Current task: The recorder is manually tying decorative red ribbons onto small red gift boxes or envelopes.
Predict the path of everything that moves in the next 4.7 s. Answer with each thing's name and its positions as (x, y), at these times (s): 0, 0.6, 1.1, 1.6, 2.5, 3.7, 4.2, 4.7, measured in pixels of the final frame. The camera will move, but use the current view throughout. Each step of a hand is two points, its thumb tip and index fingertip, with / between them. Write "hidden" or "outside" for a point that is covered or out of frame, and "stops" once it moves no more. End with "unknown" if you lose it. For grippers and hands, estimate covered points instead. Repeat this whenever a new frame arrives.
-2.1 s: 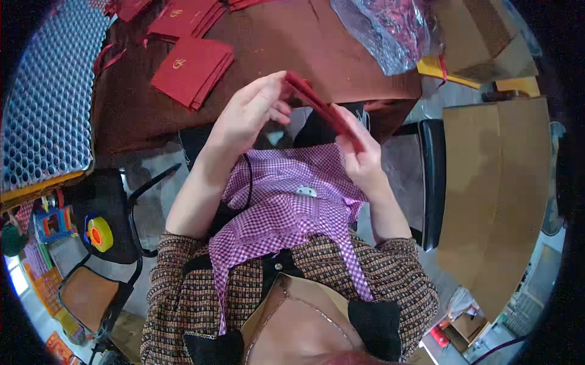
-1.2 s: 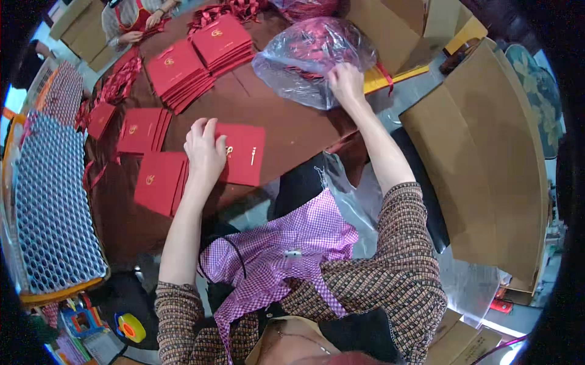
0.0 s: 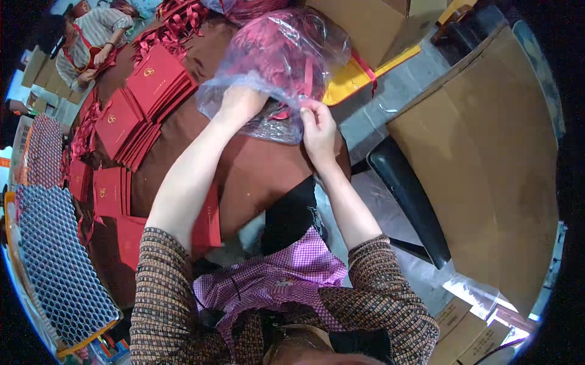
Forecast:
bundle of red ribbons: (267, 78) (222, 128) (218, 139) (222, 149) (158, 119) (177, 131) (228, 122) (236, 129)
thin clear plastic tie: hidden hidden hidden hidden (194, 76) (496, 167) hidden hidden
left hand: (262, 87)/(254, 80) (162, 166)/(155, 140) (230, 125)/(229, 110) (234, 122)/(222, 96) (152, 121)/(153, 93) (169, 100)/(165, 96) (248, 87)/(233, 87) (201, 110)/(189, 99)
right hand: (305, 109)/(303, 105) (319, 96)/(317, 94) (251, 149)/(246, 134) (243, 122)/(237, 112) (231, 56)/(226, 55) (551, 173)/(551, 175) (498, 175)/(498, 164) unknown

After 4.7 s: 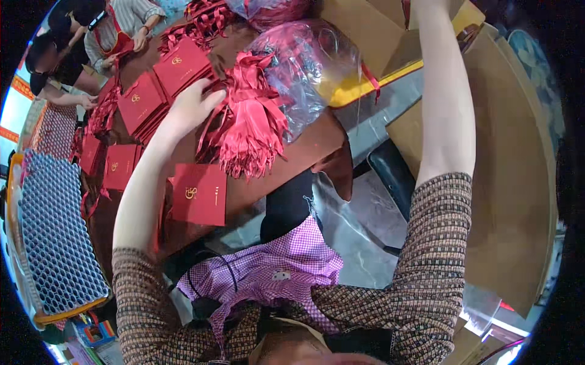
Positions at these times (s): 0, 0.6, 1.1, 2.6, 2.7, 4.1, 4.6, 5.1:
red paper gift bag with gold logo: (198, 193) (198, 193) (198, 193) (198, 193) (198, 193) (212, 197) (212, 200) (210, 207)
left hand: (222, 96)/(210, 87) (238, 268)/(238, 256) (259, 250)/(253, 249) (258, 240)/(259, 232) (256, 241)/(258, 233) (196, 191)/(190, 187) (198, 196)/(193, 188) (197, 198)/(195, 185)
right hand: outside outside (330, 103)/(330, 106) (325, 207)/(324, 210) (320, 202)/(320, 206) (212, 179)/(208, 174) (218, 185)/(212, 180) (197, 187)/(194, 182)

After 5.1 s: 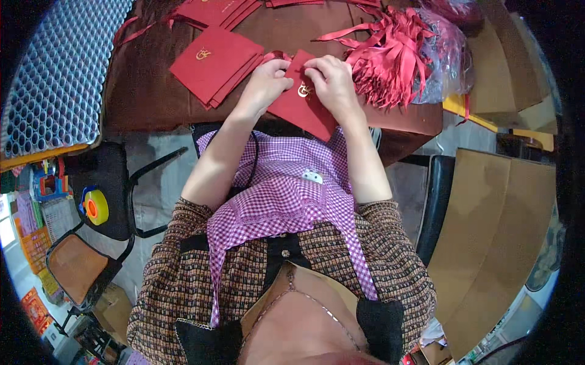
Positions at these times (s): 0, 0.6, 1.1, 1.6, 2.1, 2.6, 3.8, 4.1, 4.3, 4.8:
red paper gift bag with gold logo: (303, 99) (298, 99) (296, 100) (296, 103) (295, 102) (297, 104) (312, 108) (317, 102) stops
red satin ribbon: (277, 57) (274, 56) (272, 55) (274, 56) (274, 56) (274, 57) (289, 60) (297, 56) (294, 54) (309, 64)
left hand: (292, 82)/(295, 68) (291, 80)/(289, 68) (295, 76)/(290, 62) (292, 78)/(291, 65) (292, 78)/(292, 66) (294, 77)/(293, 63) (294, 72)/(295, 70) (276, 57)/(279, 55) (260, 44)/(263, 41) (290, 79)/(282, 77)
right hand: (309, 72)/(309, 65) (305, 71)/(308, 70) (303, 67)/(308, 66) (299, 68)/(305, 69) (296, 69)/(303, 68) (300, 71)/(305, 69) (314, 67)/(309, 64) (328, 60)/(323, 57) (329, 63)/(324, 58) (359, 32)/(357, 23)

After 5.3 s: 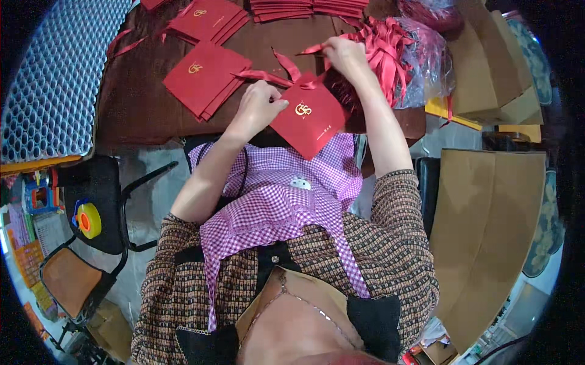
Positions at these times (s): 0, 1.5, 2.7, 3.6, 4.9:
red paper gift bag with gold logo: (306, 117) (290, 117) (316, 104) (313, 151) (318, 164)
red satin ribbon: (296, 78) (290, 77) (296, 76) (316, 153) (329, 130)
left hand: (283, 103)/(275, 98) (273, 107)/(282, 97) (276, 104)/(281, 94) (300, 131)/(309, 126) (297, 141)/(298, 137)
right hand: (326, 48)/(327, 47) (293, 106)/(295, 100) (284, 109)/(290, 110) (311, 129)/(311, 126) (334, 102)/(333, 105)

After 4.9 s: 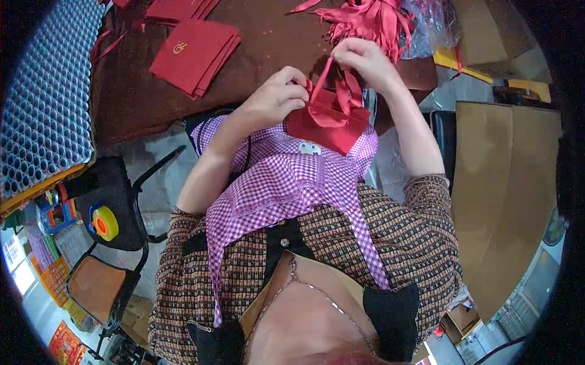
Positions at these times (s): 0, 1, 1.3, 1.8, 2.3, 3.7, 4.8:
red paper gift bag with gold logo: (327, 124) (327, 99) (327, 98) (316, 97) (283, 71) (258, 29) outside
red satin ribbon: (335, 87) (318, 69) (331, 61) (343, 53) (284, 34) (249, 57) hidden
left hand: (301, 102)/(302, 98) (299, 94)/(302, 87) (297, 87)/(292, 51) (283, 87)/(287, 77) (258, 57)/(267, 49) (225, 41)/(236, 59) (178, 12)/outside
right hand: (335, 57)/(335, 61) (326, 87)/(310, 75) (318, 57)/(313, 51) (360, 20)/(355, 19) (317, 110)/(300, 62) (332, 15)/(313, 6) outside

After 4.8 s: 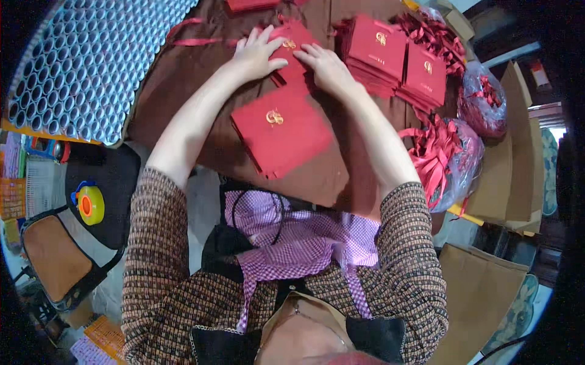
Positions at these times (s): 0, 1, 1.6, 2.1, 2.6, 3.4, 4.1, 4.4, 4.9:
red paper gift bag with gold logo: (291, 47) (312, 70) (312, 70) (312, 70) (312, 70) hidden hidden hidden hidden
red paper gift bag with gold logo: (282, 128) (290, 132) (351, 169) (348, 183) (343, 187) stops
red satin ribbon: hidden (410, 134) (387, 147) (382, 147) (381, 149) (382, 156) (382, 159) stops
left hand: (283, 61)/(282, 37) (272, 96)/(264, 86) (333, 137)/(334, 125) (340, 158)/(341, 145) (339, 163)/(339, 147) (339, 165)/(342, 150) (336, 164)/(343, 151) (334, 163)/(340, 148) (336, 166)/(345, 150)
right hand: (319, 68)/(298, 51) (375, 138)/(377, 130) (388, 162)/(391, 154) (361, 168)/(364, 164) (356, 163)/(360, 165) (354, 164)/(359, 168) (352, 176)/(357, 176) stops

